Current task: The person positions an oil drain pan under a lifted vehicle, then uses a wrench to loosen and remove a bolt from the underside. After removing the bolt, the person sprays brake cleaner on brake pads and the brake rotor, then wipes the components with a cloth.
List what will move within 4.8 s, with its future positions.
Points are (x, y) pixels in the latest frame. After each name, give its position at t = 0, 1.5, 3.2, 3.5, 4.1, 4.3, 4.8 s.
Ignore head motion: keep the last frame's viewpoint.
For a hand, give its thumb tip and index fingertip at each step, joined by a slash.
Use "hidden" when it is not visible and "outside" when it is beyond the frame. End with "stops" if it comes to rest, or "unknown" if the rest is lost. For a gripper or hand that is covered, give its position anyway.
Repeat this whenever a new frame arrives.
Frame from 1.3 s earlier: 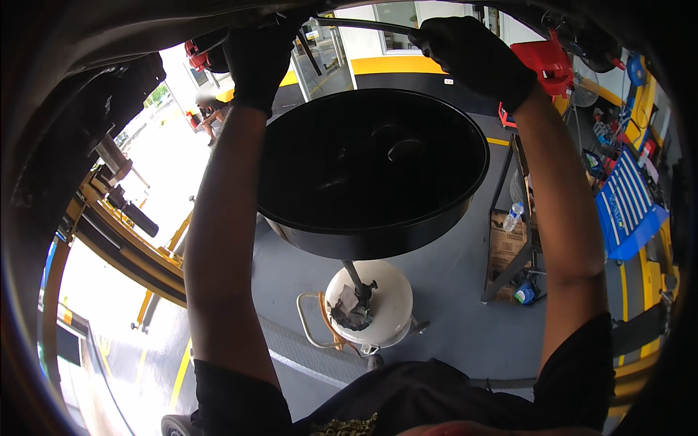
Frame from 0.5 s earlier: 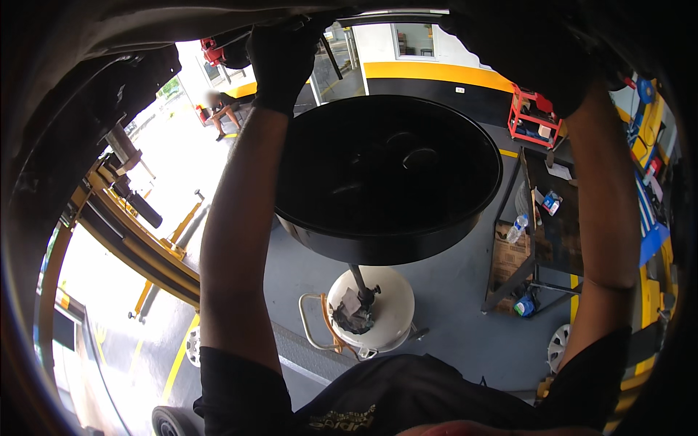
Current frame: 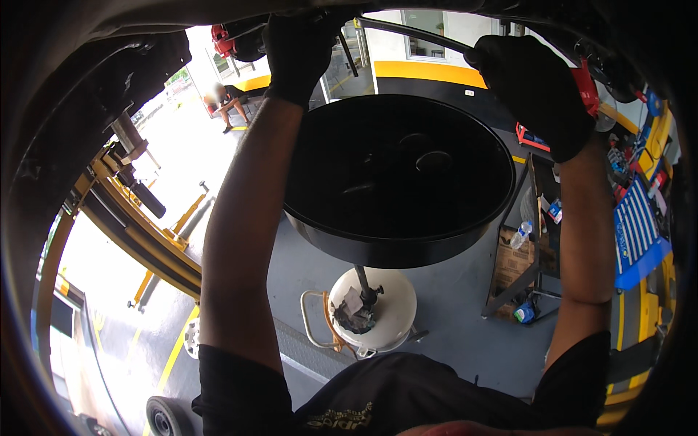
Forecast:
oil drainer with black pan and white tank: (373, 305) (357, 297) (377, 306) (381, 308) stops
silver offset ring wrench: (423, 36) hidden hidden hidden hidden (578, 149) (429, 144)
left hand: (350, 10)/(334, 3) (302, 313)/(301, 300) (328, 305)/(322, 300) (329, 306)/(336, 303) (334, 310)/(336, 307) stops
right hand: (478, 62)/(487, 51) (502, 56)/(502, 43) unknown

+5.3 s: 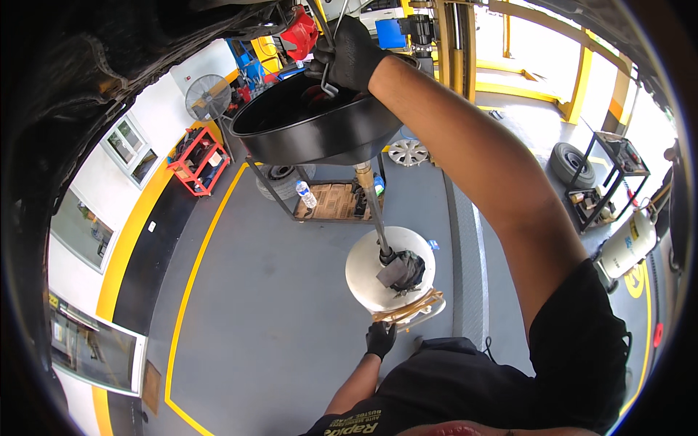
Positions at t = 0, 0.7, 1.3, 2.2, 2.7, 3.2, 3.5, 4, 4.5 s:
silver offset ring wrench: (335, 38) (346, 30) (352, 23) (417, 63) (364, 47) (349, 72) (352, 72) (368, 28) (365, 28)
left hand: (396, 326)/(388, 326) (398, 334)/(392, 327) (411, 325)/(399, 321) (406, 319)/(394, 316) (404, 326)/(395, 313) (407, 325)/(395, 312) (408, 326)/(396, 313) (398, 330)/(389, 312) (311, 374)/(307, 373)
right hand: (323, 27)/(321, 34) (340, 17)/(334, 28) (352, 7)/(349, 30) (436, 37)/(401, 80) (378, 15)/(342, 51) (400, 41)/(338, 59) (324, 85)/(313, 81) (338, 53)/(328, 62) (312, 66)/(334, 51)

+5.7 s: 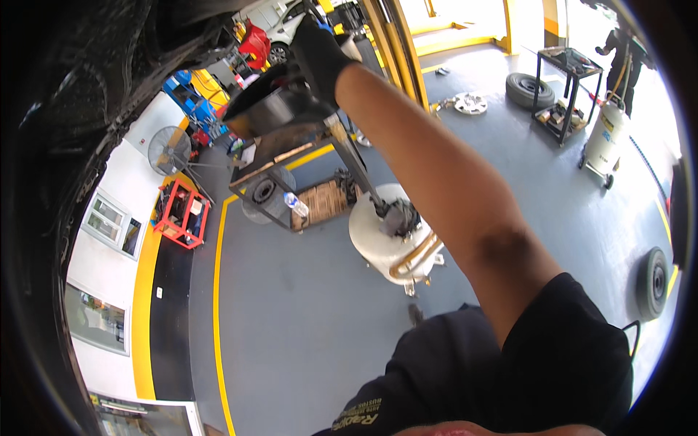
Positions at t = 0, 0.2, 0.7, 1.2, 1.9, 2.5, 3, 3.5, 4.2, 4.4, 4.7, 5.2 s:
oil drainer with black pan and white tank: (392, 229) (392, 229) (392, 229) (376, 220) (392, 222) (389, 226) (393, 247) (400, 262) stops
silver offset ring wrench: (306, 20) (308, 20) (301, 45) (296, 67) (536, 295) (512, 213) (483, 161) (485, 148) (496, 143) (487, 145) (437, 136) (355, 118)
small blue cardboard box: (425, 206) (425, 206) (425, 206) (425, 206) (425, 206) (425, 206) (425, 206) (425, 206) (425, 205) (422, 191) (376, 124) (309, 117)
left hand: (376, 354)/(376, 356) (374, 344)/(374, 349) (366, 302)/(365, 303) (422, 265)/(414, 255) (425, 265)/(419, 269) (432, 272)/(417, 276) (431, 296)/(416, 300) (455, 235)/(466, 240) (419, 203)/(412, 200) (423, 188)/(409, 191) (381, 120)/(361, 123) (323, 122)/(307, 128)
right hand: (269, 75)/(286, 69) (307, 16)/(291, 47) (297, 18)/(284, 44) (306, 60)/(293, 84) (536, 296)/(531, 311) (515, 204)/(517, 218) (481, 143)/(487, 151) (482, 128)/(489, 132) (508, 144)/(513, 151) (491, 143)/(496, 148) (430, 127)/(429, 130) (353, 103)/(349, 107)

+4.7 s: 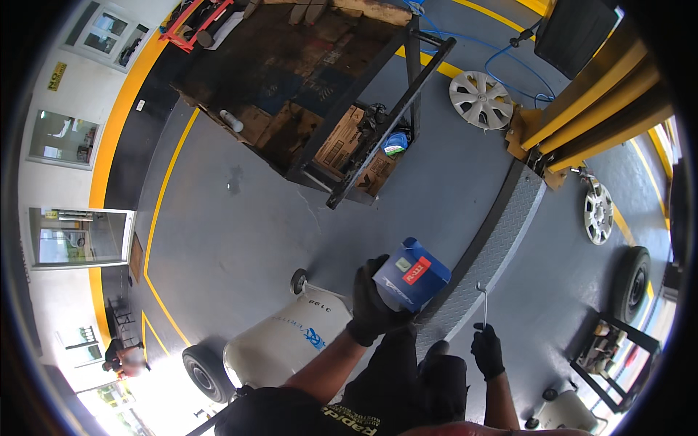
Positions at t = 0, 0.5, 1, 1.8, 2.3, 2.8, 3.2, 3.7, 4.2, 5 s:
silver offset ring wrench: (485, 314) (444, 136) (320, 38) (332, 31) stops
small blue cardboard box: (411, 277) (294, 100) (290, 112) stops
left hand: (417, 297)/(376, 260) (318, 146)/(261, 139) (232, 411)/(187, 406) unknown
right hand: (479, 333)/(476, 328) (442, 170)/(430, 153) (272, 23)/(259, 18) unknown

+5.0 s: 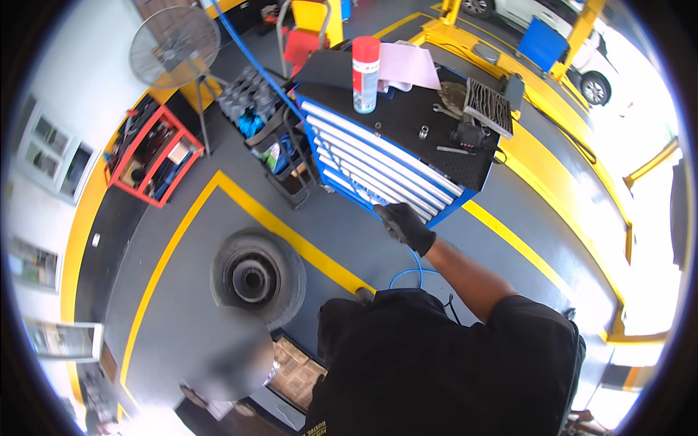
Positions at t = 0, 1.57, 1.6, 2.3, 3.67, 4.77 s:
brake cleaner spray can: (365, 83) (249, 328) (250, 332) (305, 271) (432, 198) (226, 381)
red spray can cap: (365, 50) (261, 432) (258, 431) hidden hidden (206, 394)
round camouflage-patterned rag: hidden hidden hidden hidden (400, 51) (263, 424)
left hand: (320, 365)/(318, 370) (253, 432)/(252, 431) (254, 434)/(253, 432) (198, 373)/(180, 382) (397, 39)/(406, 39) outside
right hand: (375, 212)/(383, 220) (262, 323)/(239, 328) (266, 327)/(243, 332) (317, 289)/(304, 258) (418, 213)/(430, 187) (238, 379)/(214, 383)

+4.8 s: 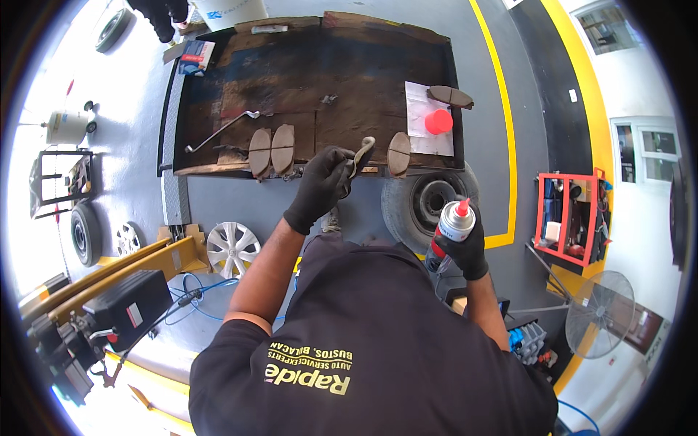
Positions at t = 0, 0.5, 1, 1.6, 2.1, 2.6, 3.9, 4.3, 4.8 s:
brake cleaner spray can: (450, 231) (475, 189) (440, 173) (473, 193) (445, 181) (469, 177) (487, 217) (486, 202) (456, 215)
round camouflage-patterned rag: (361, 154) (389, 96) (363, 111) (400, 125) (411, 132) stops
brake pad: (399, 154) (399, 154) (399, 154) (399, 154) (411, 166) (402, 151) stops
brake pad: (450, 97) (450, 97) (450, 97) (450, 97) (450, 97) (450, 97) (433, 153) (430, 163) (430, 163)
left hand: (347, 164)/(350, 164) (393, 101)/(394, 101) (364, 117)/(369, 113) (415, 144)/(414, 136) (426, 182)/(411, 156) (417, 150)/(397, 136) (428, 188)/(432, 185) (467, 230)/(472, 196) (453, 249)/(446, 225)
right hand: (438, 239)/(458, 203) (466, 199)/(466, 160) (428, 157)/(410, 150) (477, 174)/(462, 169) (445, 167)/(428, 157) (465, 157)/(453, 147) (480, 216)/(484, 190) (490, 211)/(492, 171) (449, 204)/(476, 179)

